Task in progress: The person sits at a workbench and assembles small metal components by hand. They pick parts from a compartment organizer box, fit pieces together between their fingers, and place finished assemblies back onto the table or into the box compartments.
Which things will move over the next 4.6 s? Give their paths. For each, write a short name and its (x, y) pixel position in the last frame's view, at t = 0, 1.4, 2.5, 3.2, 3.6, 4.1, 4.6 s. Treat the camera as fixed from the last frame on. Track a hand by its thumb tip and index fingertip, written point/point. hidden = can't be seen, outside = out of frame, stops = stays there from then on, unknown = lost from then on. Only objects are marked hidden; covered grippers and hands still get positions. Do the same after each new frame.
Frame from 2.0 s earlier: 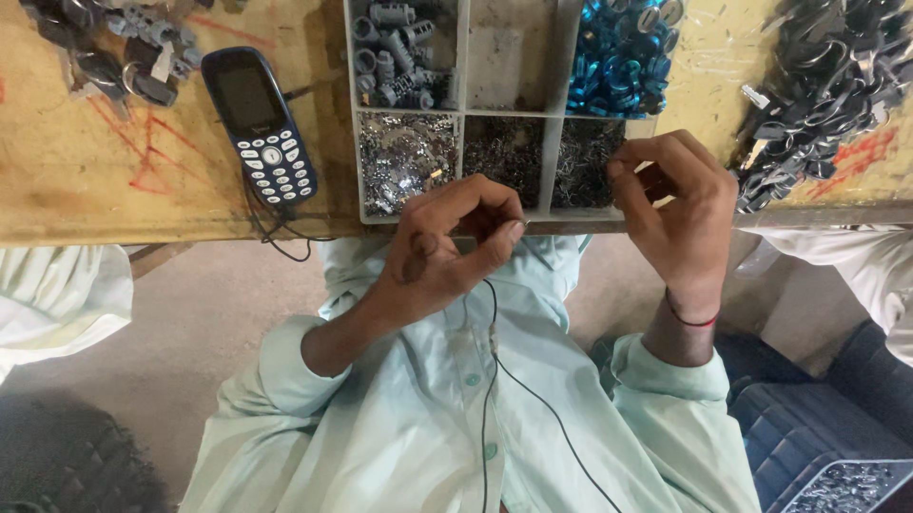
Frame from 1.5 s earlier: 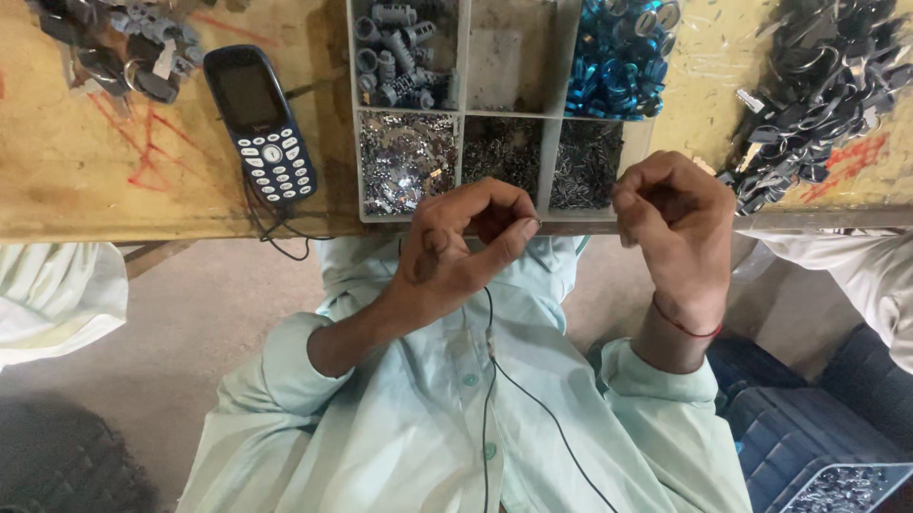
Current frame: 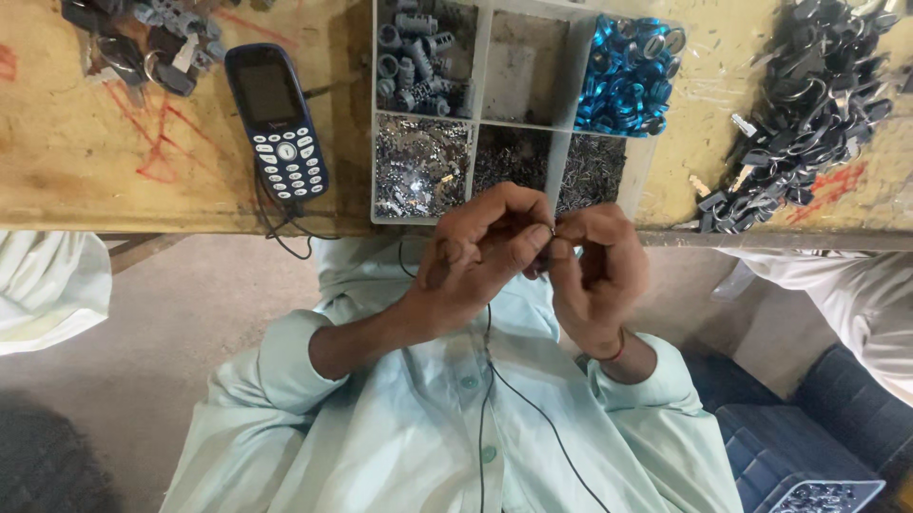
gray lock cylinder: hidden (502, 152) (536, 235) (533, 245) (521, 219) (515, 242) (513, 244)
tiny metal shutter with spring: (552, 231) (502, 203) (524, 224) (516, 227) hidden hidden hidden
left hand: (540, 236)/(546, 223) (491, 209)/(496, 203) (521, 242)/(510, 237) (515, 245)/(494, 246) (508, 224)/(504, 215) (514, 254)/(520, 241) (520, 256)/(522, 240)
right hand: (560, 238)/(570, 228) (504, 146)/(489, 127) (562, 236)/(542, 214) (546, 236)/(534, 221) (540, 232)/(535, 213) (620, 123)/(627, 119) (615, 103)/(623, 103)

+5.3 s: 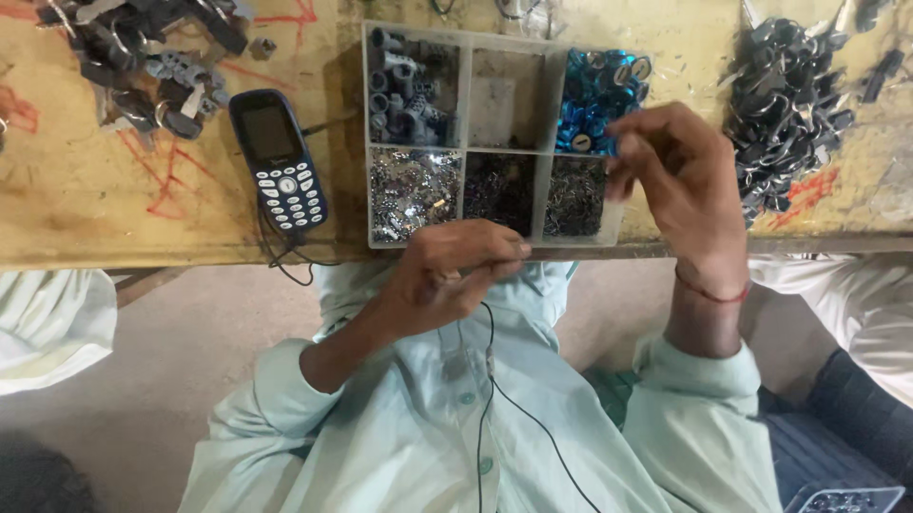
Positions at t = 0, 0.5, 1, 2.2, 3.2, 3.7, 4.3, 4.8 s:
gray lock cylinder: (511, 264) (515, 266) (490, 261) (519, 278) (661, 164) stops
blue lock cap: hidden (519, 264) (503, 266) (530, 275) (669, 182) stops
black-headed keys on a ring: hidden hidden hidden (552, 286) (669, 208) stops
tiny metal shutter with spring: hidden hidden hidden hidden hidden hidden (534, 253) (488, 204)
left hand: (514, 268)/(518, 256) (502, 285)/(503, 276) (502, 274)/(503, 250) (517, 288)/(531, 260) (423, 220)/(416, 215) (456, 224)/(455, 211) (518, 260)/(533, 242) (478, 215)/(481, 191)
right hand: (618, 139)/(609, 131) (535, 271)/(541, 249) (688, 162)/(713, 130) (544, 281)/(543, 226) (500, 218)/(504, 205) (498, 219)/(505, 211) (545, 252)/(530, 251) (532, 211)/(532, 205)

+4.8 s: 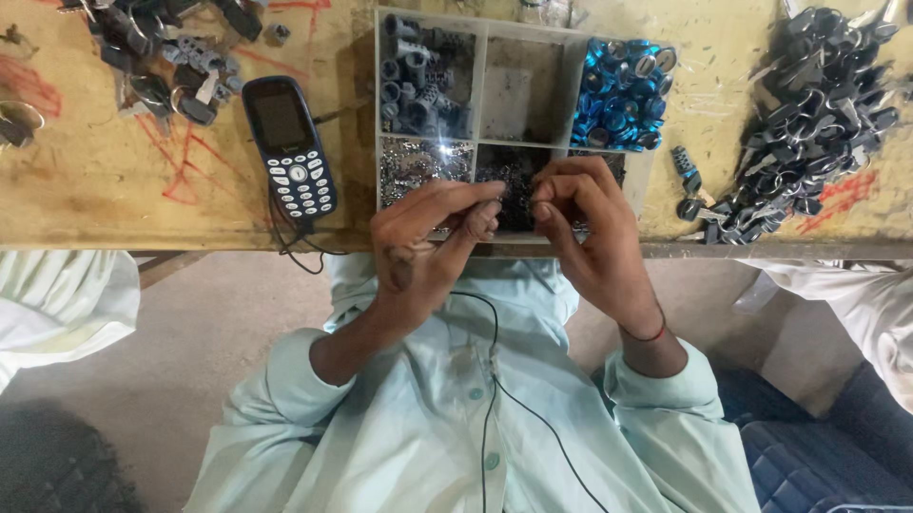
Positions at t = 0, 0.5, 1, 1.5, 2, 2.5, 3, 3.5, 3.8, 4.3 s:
tiny metal shutter with spring: (501, 198) (512, 212) (523, 225) (520, 231) (529, 252) (532, 262) (530, 266) (517, 278) (503, 243) (518, 216)
left hand: (490, 209)/(494, 185) (518, 237)/(529, 210) (513, 236)/(521, 224) (517, 233)/(521, 224) (519, 253)/(526, 248) (518, 262)/(523, 254) (513, 268)/(518, 256) (506, 285)/(513, 270) (494, 248)/(507, 242) (502, 220)/(513, 214)
right hand: (546, 207)/(547, 201) (545, 225)/(527, 229) (532, 221)/(535, 191) (590, 209)/(596, 201) (532, 271)/(542, 258) (536, 282)/(543, 270) (539, 276)/(542, 269) (525, 288)/(535, 269) (501, 134)/(502, 120) (473, 87)/(469, 60)

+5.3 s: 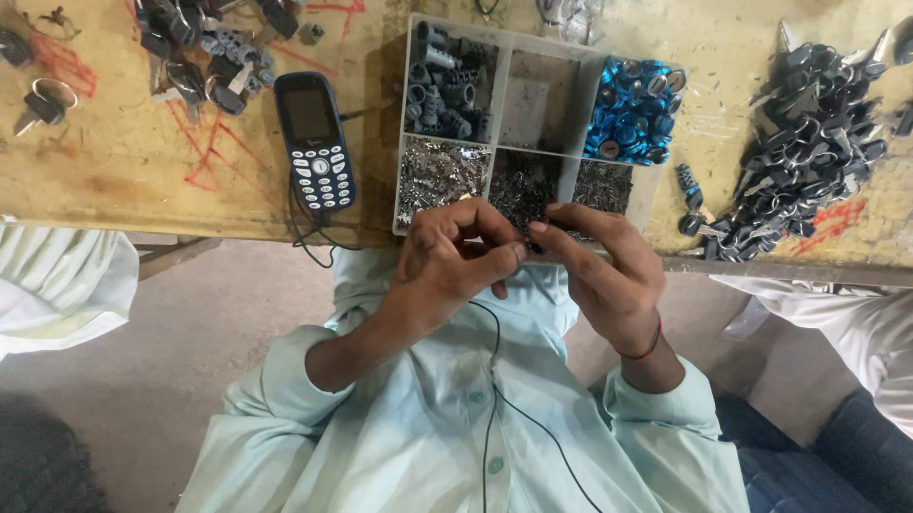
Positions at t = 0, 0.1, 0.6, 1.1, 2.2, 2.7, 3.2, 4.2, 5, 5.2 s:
black-headed keys on a ring: (692, 224) (692, 224) (692, 224) (692, 224) (692, 224) (692, 224) (726, 226) (562, 243) hidden hidden
gray lock cylinder: (538, 245) (538, 253) (534, 229) (535, 261) (538, 256) (527, 282) (541, 269) (536, 190) hidden hidden
blue lock cap: hidden hidden hidden (602, 149) (548, 257) (551, 263) (556, 269) (547, 203) hidden hidden
left hand: (518, 250)/(512, 246) (520, 261)/(511, 258) (524, 250)/(523, 223) (536, 274)/(542, 253) (523, 278)/(528, 266) (536, 291)/(550, 258) (549, 276)/(561, 253) (537, 267)/(544, 228) (451, 215)/(441, 207) (433, 222)/(439, 206)
right hand: (562, 248)/(545, 228) (554, 249)/(544, 233) (543, 244)/(535, 216) (609, 146)/(620, 143) (567, 257)/(558, 248) (540, 263)/(550, 225) (701, 229)/(724, 220) (552, 299)/(582, 249) (534, 221)/(542, 209) (528, 220)/(538, 210)

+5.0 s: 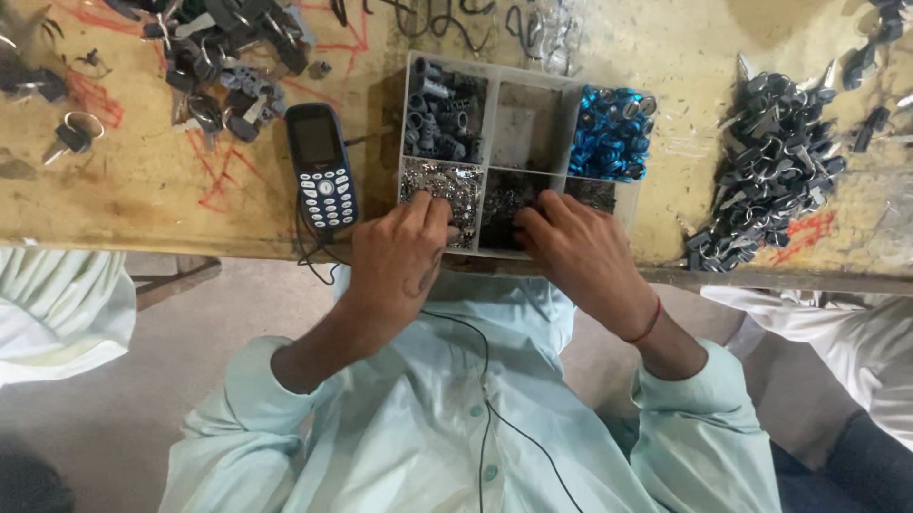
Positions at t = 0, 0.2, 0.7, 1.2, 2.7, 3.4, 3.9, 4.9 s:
tiny metal shutter with spring: hidden hidden hidden (483, 240) (516, 253) (532, 257) (530, 287) (540, 293)
left hand: (448, 235)/(438, 227) (431, 242)/(436, 226) (449, 233)/(433, 232) (475, 245)/(468, 232) (505, 258)/(506, 244) (522, 255)/(526, 244) (516, 283)/(525, 275) (524, 296)/(532, 279)
right hand: (526, 239)/(534, 228) (521, 238)/(530, 229) (522, 233)/(526, 220) (539, 221)/(543, 214) (534, 246)/(531, 216) (538, 261)/(554, 249) (537, 291)/(541, 286) (543, 300)/(555, 289)

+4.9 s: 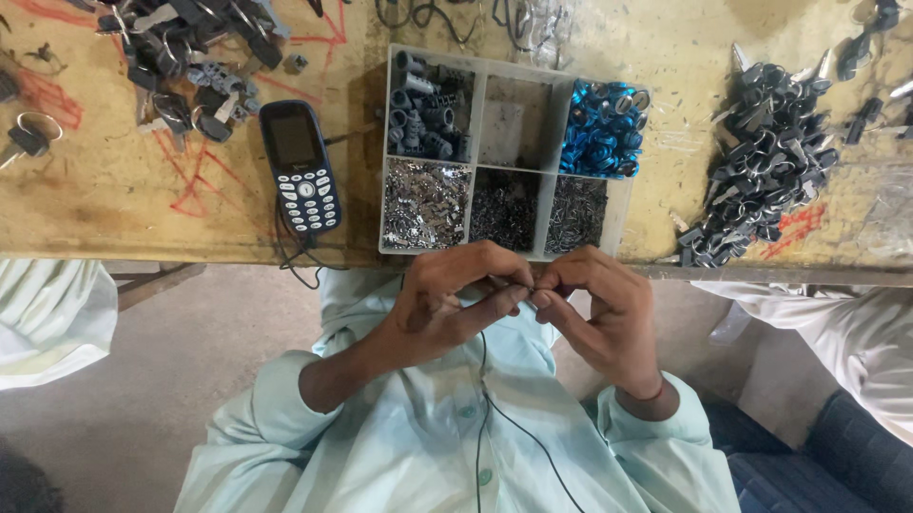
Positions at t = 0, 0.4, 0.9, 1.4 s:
tiny metal shutter with spring: (531, 292) (514, 301) (504, 286) (494, 264)
left hand: (515, 296)/(522, 279) (502, 310)/(508, 303) (500, 293)/(503, 286) (489, 267)/(490, 263)
right hand: (534, 298)/(546, 287) (516, 307)/(527, 290) (506, 296)/(513, 277) (437, 83)/(446, 66)

